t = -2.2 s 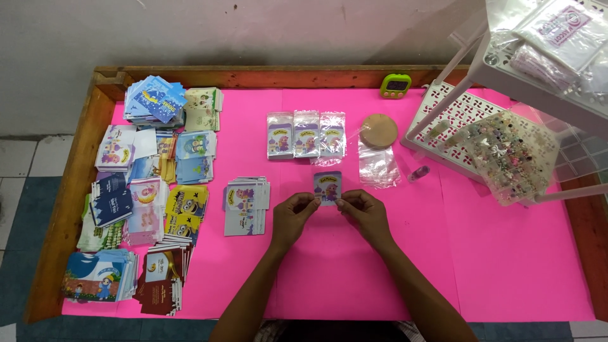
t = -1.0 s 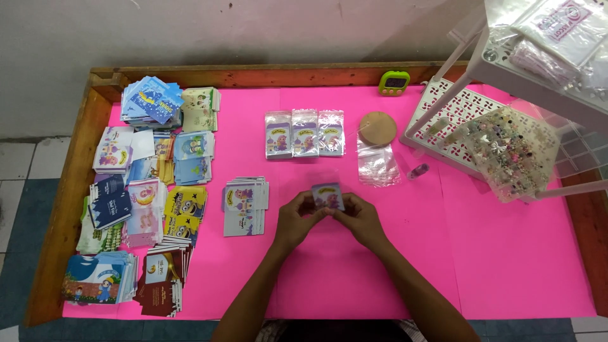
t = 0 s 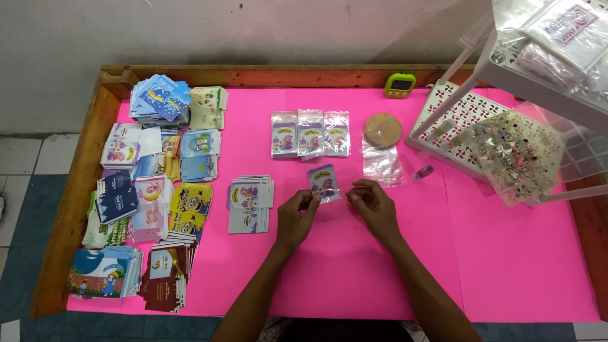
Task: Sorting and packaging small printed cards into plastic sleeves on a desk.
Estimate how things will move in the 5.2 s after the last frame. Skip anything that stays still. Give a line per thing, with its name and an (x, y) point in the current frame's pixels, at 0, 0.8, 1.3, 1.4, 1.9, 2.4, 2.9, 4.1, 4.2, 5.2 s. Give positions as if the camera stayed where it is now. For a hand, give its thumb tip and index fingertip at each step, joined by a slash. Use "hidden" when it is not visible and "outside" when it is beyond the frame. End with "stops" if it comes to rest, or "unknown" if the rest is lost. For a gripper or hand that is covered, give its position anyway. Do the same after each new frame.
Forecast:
purple cartoon card in clear sleeve: (323, 183) (335, 137) stops
printed envelope card with white back: (248, 206) (248, 206) (248, 206) (248, 206) (248, 206) (248, 206) (243, 202) (313, 207) (326, 229) (332, 209)
left hand: (319, 197)/(317, 199) (325, 206)/(323, 194) (324, 206)/(324, 195) (324, 206)/(324, 195) (321, 204)/(319, 194) (271, 195)/(250, 191) (266, 194)/(258, 191) (302, 198)/(300, 199) (325, 205)/(321, 207) (321, 204)/(314, 184)
right hand: (353, 198)/(355, 184) (335, 154)/(343, 144) (336, 151)/(350, 134) (333, 149)/(348, 130) (342, 156)/(346, 137) (327, 224)/(323, 212) (326, 222)/(322, 214) (350, 200)/(345, 195) (361, 186)/(351, 185) (384, 190)/(387, 201)

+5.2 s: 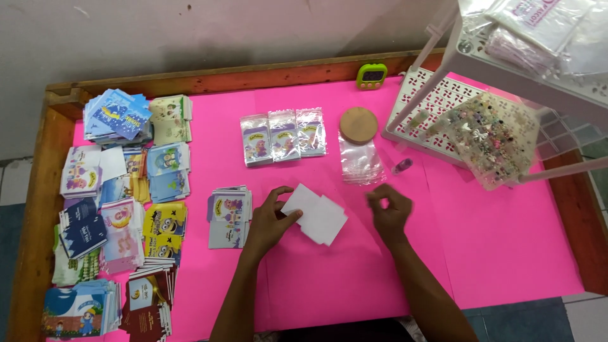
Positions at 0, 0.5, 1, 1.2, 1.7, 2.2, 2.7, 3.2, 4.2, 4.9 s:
printed envelope card with white back: (314, 214) (313, 215) (304, 209) (304, 209) (303, 208) (304, 208) (304, 208) (306, 213) stops
small purple glue tape dispenser: (402, 166) (405, 167) (344, 224) (352, 225) (337, 232) (339, 234) (338, 233) (342, 218) (338, 241) (343, 238)
left hand: (302, 214)/(293, 192) (315, 216)/(309, 196) (307, 217)/(314, 204) (307, 217)/(314, 203) (307, 217)/(313, 202) (310, 217)/(313, 200) (310, 218)/(308, 199) (314, 223)/(314, 203) (306, 218)/(311, 208) (306, 218)/(311, 208)
right hand: (364, 191)/(369, 201) (389, 169)/(411, 166) (334, 228)/(339, 216) (341, 224)/(348, 216) (327, 233)/(332, 225) (327, 233)/(331, 225) (326, 234)/(330, 225) (333, 219)/(337, 211) (329, 242)/(332, 234) (332, 239)/(338, 231)

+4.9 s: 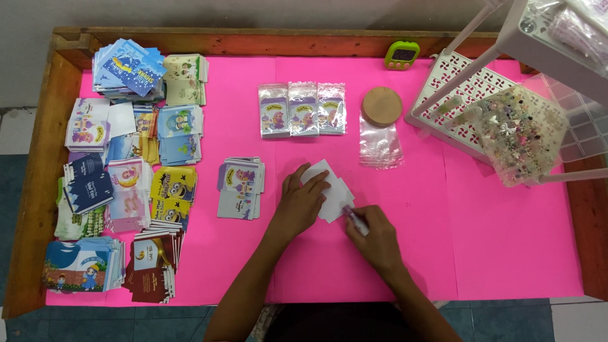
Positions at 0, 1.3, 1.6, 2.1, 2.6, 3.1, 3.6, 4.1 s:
small purple glue tape dispenser: (356, 220) (356, 199) (349, 222) (342, 231) (351, 195) (348, 189) (351, 225) (358, 218)
left hand: (322, 196)/(327, 187) (337, 220)/(330, 188) (323, 199)/(329, 187) stops
right hand: (348, 220)/(354, 213) (347, 199)/(356, 193) (342, 224)/(348, 216) (333, 231)/(339, 224) (343, 196)/(352, 190) (340, 190)/(349, 185) (343, 226)/(350, 220) (349, 219)/(357, 213)

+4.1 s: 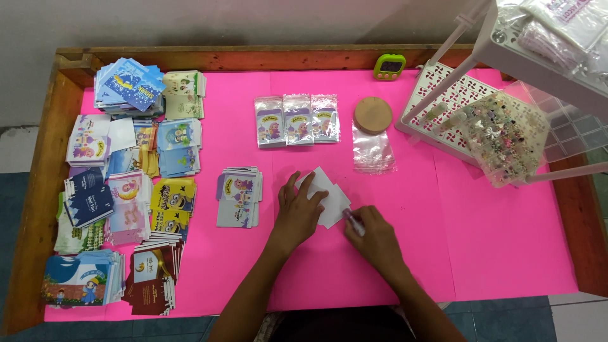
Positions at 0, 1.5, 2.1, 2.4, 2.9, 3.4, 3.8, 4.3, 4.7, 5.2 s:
small purple glue tape dispenser: (354, 222) (356, 218) (348, 198) (352, 202) (356, 217) (411, 162) (424, 163) (419, 164) stops
left hand: (319, 206)/(324, 195) (320, 207)/(324, 195) (323, 206)/(325, 192) (322, 206)/(326, 193) (323, 206)/(325, 194) (318, 205)/(327, 190) (336, 221)/(332, 197) (335, 227)/(332, 202) (332, 222)/(328, 221) (323, 221)/(317, 219)
right hand: (346, 224)/(353, 218) (350, 221)/(356, 213) (340, 200)/(349, 194) (344, 203)/(352, 198) (345, 221)/(354, 214) (402, 166)/(412, 159) (411, 164)/(428, 160) (367, 206)/(381, 188) (345, 221)/(341, 219) (344, 219)/(348, 214)

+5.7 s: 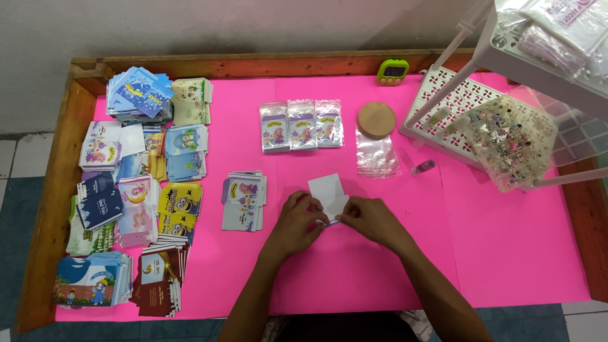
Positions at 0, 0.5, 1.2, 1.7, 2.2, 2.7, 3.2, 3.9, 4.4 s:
left hand: (323, 227)/(324, 223) (321, 227)/(324, 224) (320, 227)/(323, 222) (320, 226)/(323, 222) (318, 226)/(323, 221) (316, 224)/(322, 220) (320, 224)/(331, 209) (348, 224)/(341, 199) (348, 223)/(338, 201)
right hand: (338, 218)/(346, 217) (329, 229)/(337, 231) (357, 219)/(365, 222) (329, 226)/(336, 231) (355, 219)/(363, 224) (328, 226)/(335, 230) (360, 204)/(368, 206) (352, 210)/(347, 200) (345, 194)/(347, 200)

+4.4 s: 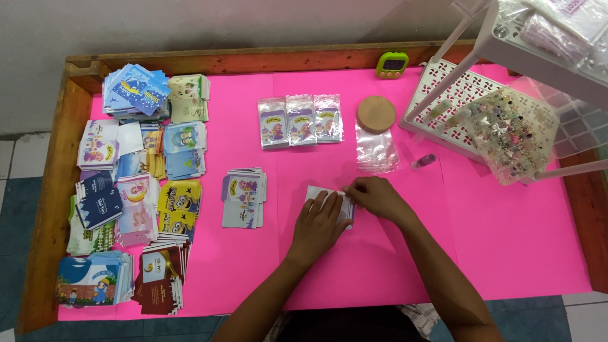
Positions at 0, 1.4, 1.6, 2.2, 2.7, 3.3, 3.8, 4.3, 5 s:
printed envelope card with white back: (328, 206) (329, 204) (329, 204) (330, 205) (330, 205) (329, 204) (328, 176) (341, 175) (343, 176)
left hand: (351, 220)/(340, 198) (353, 221)/(339, 200) (353, 221)/(339, 197) (353, 219)/(341, 199) (352, 219)/(342, 197) (352, 219)/(341, 197) (350, 219)/(345, 205) (335, 199)/(323, 202) (338, 199)/(330, 213)
right hand: (348, 191)/(349, 197) (339, 192)/(348, 201) (342, 194)/(352, 204) (355, 191)/(363, 201) (357, 195)/(365, 204) (352, 200)/(356, 197) (345, 193)/(344, 177) (332, 195)/(336, 199) (344, 180)/(344, 180)

